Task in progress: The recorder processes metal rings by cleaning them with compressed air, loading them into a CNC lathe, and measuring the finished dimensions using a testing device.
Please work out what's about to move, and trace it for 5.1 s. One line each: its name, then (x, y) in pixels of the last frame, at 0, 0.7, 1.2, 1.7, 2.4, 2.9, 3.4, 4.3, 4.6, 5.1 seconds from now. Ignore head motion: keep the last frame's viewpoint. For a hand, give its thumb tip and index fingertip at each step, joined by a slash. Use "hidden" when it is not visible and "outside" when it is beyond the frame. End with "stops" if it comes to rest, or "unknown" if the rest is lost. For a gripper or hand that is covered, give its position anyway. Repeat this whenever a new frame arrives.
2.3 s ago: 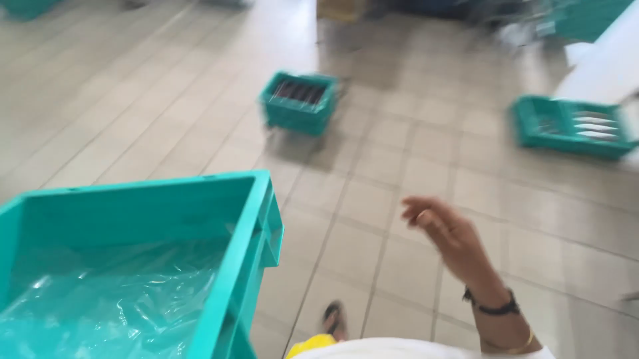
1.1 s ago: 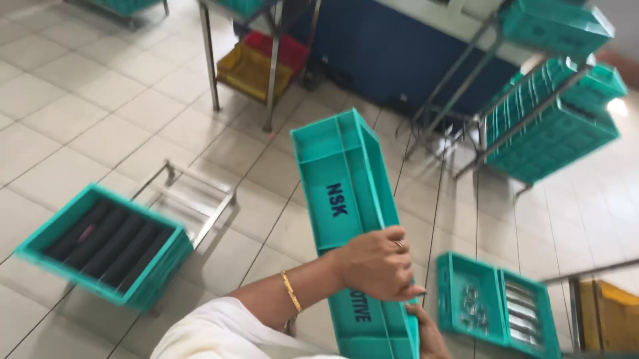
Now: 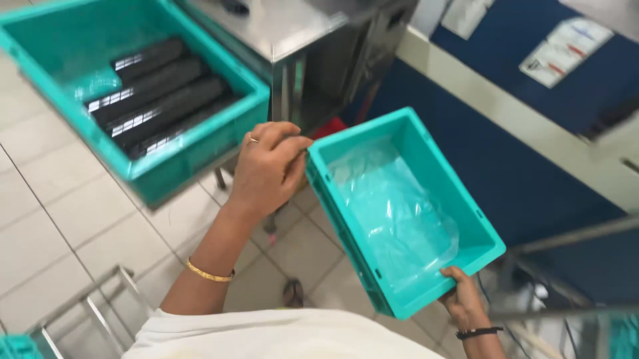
teal plastic crate with clear liner: (401, 211) (333, 174) (352, 161) (363, 167) (364, 169) (360, 170) (373, 146) (355, 143) (355, 145) (356, 156)
black metal ring: hidden outside outside outside (359, 91) (346, 85) stops
black metal ring: hidden hidden hidden (381, 61) (343, 116) (324, 122) (344, 84) stops
black metal ring: hidden hidden hidden hidden hidden hidden hidden hidden (415, 0) (345, 92)
black metal ring: hidden hidden hidden hidden hidden hidden hidden hidden (383, 59) (348, 115)
left hand: (307, 160)/(313, 149) outside outside (373, 67)/(376, 43) (342, 129)/(355, 116) (346, 126)/(349, 124) outside unknown
right hand: (443, 263)/(443, 254) (379, 211)/(374, 210) (404, 209)/(398, 210) (414, 190)/(409, 192) (420, 191)/(414, 194) (414, 186)/(409, 190) (410, 171)/(406, 174) (410, 163)/(406, 166) (409, 164)/(404, 167) (417, 167)/(411, 172)

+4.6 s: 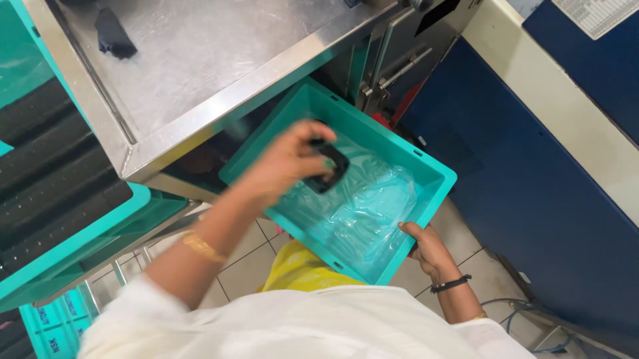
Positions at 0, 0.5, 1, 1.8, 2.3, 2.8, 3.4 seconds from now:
teal plastic crate with clear liner: (341, 184) (340, 200) (339, 200) (369, 161) (386, 155) (371, 167) (368, 189)
black metal ring: (326, 166) (275, 197) (322, 150) stops
black metal ring: (321, 174) (301, 197) (290, 208) hidden hidden (340, 170) (340, 170)
black metal ring: hidden hidden hidden hidden hidden (274, 0) (363, 141)
black metal ring: hidden hidden hidden hidden hidden outside (360, 146)
left hand: (324, 162)/(328, 132) (290, 196)/(292, 179) (300, 205)/(301, 188) unknown
right hand: (403, 225)/(402, 218) (413, 232)/(409, 226) (412, 233)/(407, 231) (419, 198)/(415, 197) (422, 206)/(416, 203) (446, 198)/(440, 193) (446, 215)/(438, 212)

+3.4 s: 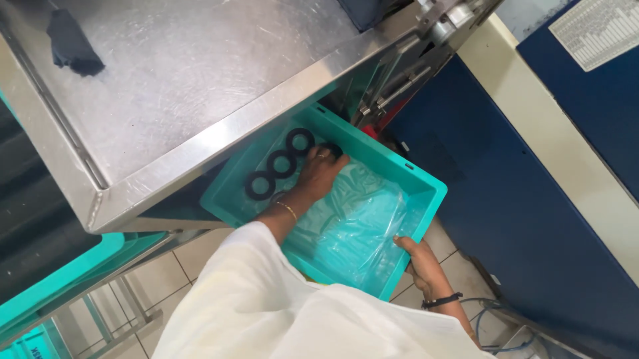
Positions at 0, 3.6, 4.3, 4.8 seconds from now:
teal plastic crate with clear liner: (327, 201) (189, 143) (223, 179) hidden
black metal ring: (329, 154) (196, 128) hidden hidden
black metal ring: (324, 158) (186, 137) hidden hidden
right hand: (398, 239)/(393, 233) (222, 171)/(222, 174) (343, 248)/(349, 225) outside

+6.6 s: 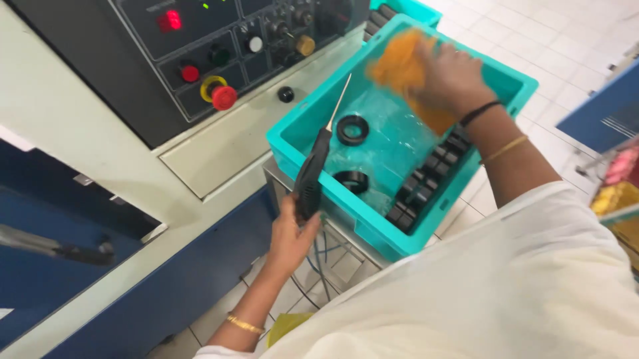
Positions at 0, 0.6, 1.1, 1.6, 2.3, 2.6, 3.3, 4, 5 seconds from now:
orange cloth: (411, 72) (355, 254) (355, 254) (355, 254) hidden hidden hidden hidden hidden
black compressed air gun: (312, 175) (65, 287) (214, 238) (234, 204) (89, 271) (75, 181) (69, 131) (75, 132) (83, 124)
black metal ring: (351, 130) (351, 142) (412, 243) (265, 304) (119, 202) (71, 123) outside outside outside
machined black metal ring: hidden hidden hidden hidden (26, 134) (26, 134) (26, 134) outside (15, 138)
blue sliding lathe door with window: (55, 254) (55, 254) (24, 234) (9, 215) outside outside stops
left hand: (312, 217)/(297, 193) (125, 309)/(94, 281) (220, 282)/(216, 250) (226, 253)/(218, 236) (90, 281)/(29, 270) (80, 193)/(31, 180) (91, 127)/(37, 125) (101, 127)/(43, 127) (108, 120)/(50, 118)
right hand: (417, 74)/(432, 44) (363, 150)/(358, 125) (468, 227)/(451, 200) (315, 267)/(302, 262) (168, 182)/(159, 188) (119, 120)/(110, 129) outside outside outside

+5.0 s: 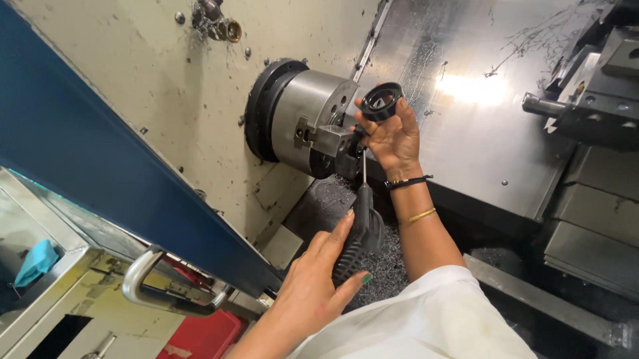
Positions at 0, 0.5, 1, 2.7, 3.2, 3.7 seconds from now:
black compressed air gun: (358, 234) (352, 224) (361, 234) hidden hidden (402, 324)
black metal ring: (381, 102) (394, 102) (387, 139) (490, 214) (495, 220) hidden
machined black metal ring: (357, 141) (377, 140) hidden hidden hidden outside
blue sliding lathe door with window: (95, 179) (95, 179) (95, 179) hidden hidden (561, 204)
left hand: (362, 279)/(344, 212) (355, 266)/(341, 202) (359, 279)/(351, 212) unknown
right hand: (402, 102)/(378, 87) (410, 108)/(396, 87) (375, 162)/(394, 122) (487, 222)/(478, 220) (493, 227)/(480, 229) outside

